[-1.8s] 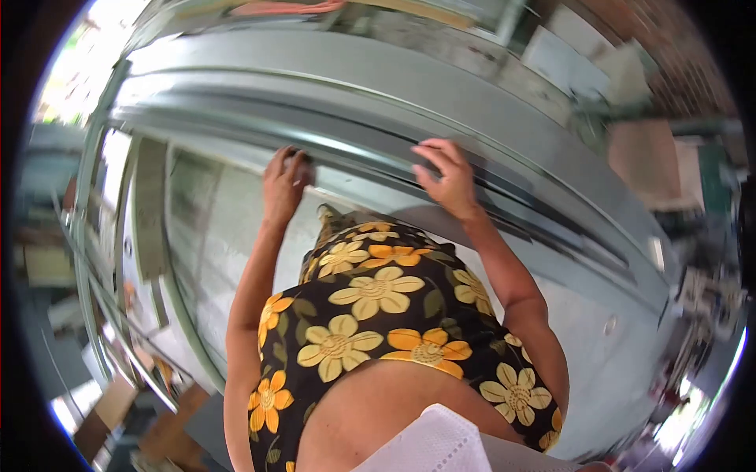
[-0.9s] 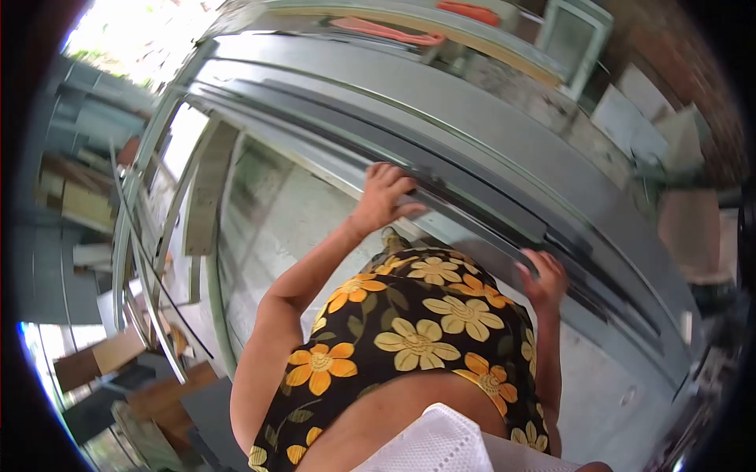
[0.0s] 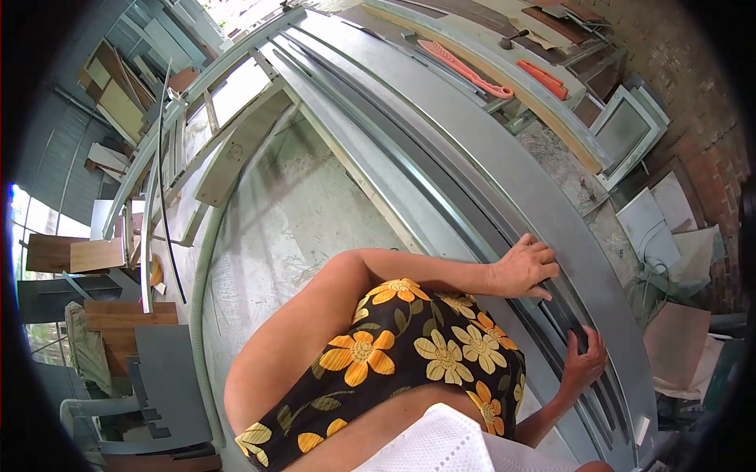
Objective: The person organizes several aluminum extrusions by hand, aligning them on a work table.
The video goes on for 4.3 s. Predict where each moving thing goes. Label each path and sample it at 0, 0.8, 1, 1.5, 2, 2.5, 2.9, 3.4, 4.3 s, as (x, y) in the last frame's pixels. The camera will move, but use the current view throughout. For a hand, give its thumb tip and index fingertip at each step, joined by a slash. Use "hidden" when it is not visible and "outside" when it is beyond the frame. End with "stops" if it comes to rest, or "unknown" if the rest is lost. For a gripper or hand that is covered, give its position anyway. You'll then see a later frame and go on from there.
long thin grey strip: (490, 222) (488, 181) (490, 177) (495, 160) (603, 319) stops
aluminum sliding saw table: (478, 206) (478, 206) (478, 206) (478, 206) (478, 206) (561, 323) (562, 315) (566, 313) (561, 338)
left hand: (544, 299)/(551, 276) (532, 266)/(544, 253) (536, 262)/(551, 250) (468, 214)/(478, 198) (403, 241)/(388, 230) (439, 259)/(433, 253) (435, 243)/(434, 249) (441, 252)/(439, 263) (480, 320)/(478, 318)
right hand: (573, 334)/(587, 329) (585, 358)/(592, 356) (593, 349)/(600, 346) (607, 320)/(613, 314) (604, 402)/(615, 405) (578, 438)/(578, 450) (580, 438)/(580, 450) (582, 443)/(582, 452) (589, 455)/(588, 462)

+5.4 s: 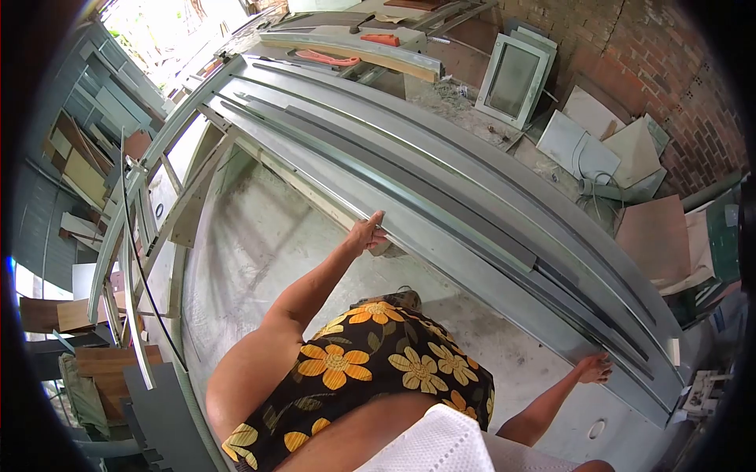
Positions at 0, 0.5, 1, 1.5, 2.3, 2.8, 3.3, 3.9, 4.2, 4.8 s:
long thin grey strip: (455, 144) (455, 144) (455, 144) (455, 144) (455, 144) (455, 144) (475, 135) (435, 127) stops
aluminum sliding saw table: (431, 189) (429, 176) (437, 177) (437, 181) (497, 216) (476, 197) (455, 200) (428, 186) stops
left hand: (381, 211)/(384, 228) (376, 210)/(380, 228) (379, 214)/(382, 229) (380, 218)/(384, 233) (384, 221)/(387, 234) (386, 220)/(389, 235) (385, 221)/(387, 237) (385, 220)/(390, 236) (385, 220)/(391, 235) (341, 189)/(352, 205)
right hand: (608, 352)/(614, 362) (608, 354)/(616, 362) (614, 360)/(621, 371) (621, 374)/(624, 379) (631, 377)/(636, 386) (640, 371)/(646, 390) (597, 239)/(604, 224) (579, 228)/(582, 212) stops

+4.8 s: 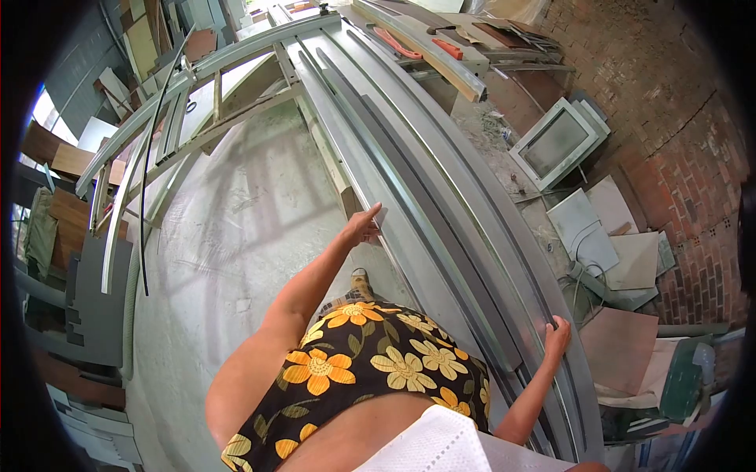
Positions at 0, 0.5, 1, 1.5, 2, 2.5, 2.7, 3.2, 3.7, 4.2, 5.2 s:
long thin grey strip: (487, 195) (497, 198) (494, 194) (494, 194) (494, 186) (491, 179) (490, 178) stops
aluminum sliding saw table: (451, 230) (458, 229) (459, 226) (459, 230) (458, 220) (457, 215) stops
left hand: (379, 206)/(380, 221) (380, 204)/(380, 220) (381, 206)/(381, 222) (386, 211)/(384, 226) (393, 219)/(388, 233) stops
right hand: (549, 326)/(556, 318) (550, 326)/(556, 317) (550, 327)/(557, 318) (554, 333)/(560, 324) (558, 340)/(565, 331) (555, 330)/(561, 322) (550, 321)/(558, 313) (543, 300)/(551, 293) (540, 287)/(548, 281) stops

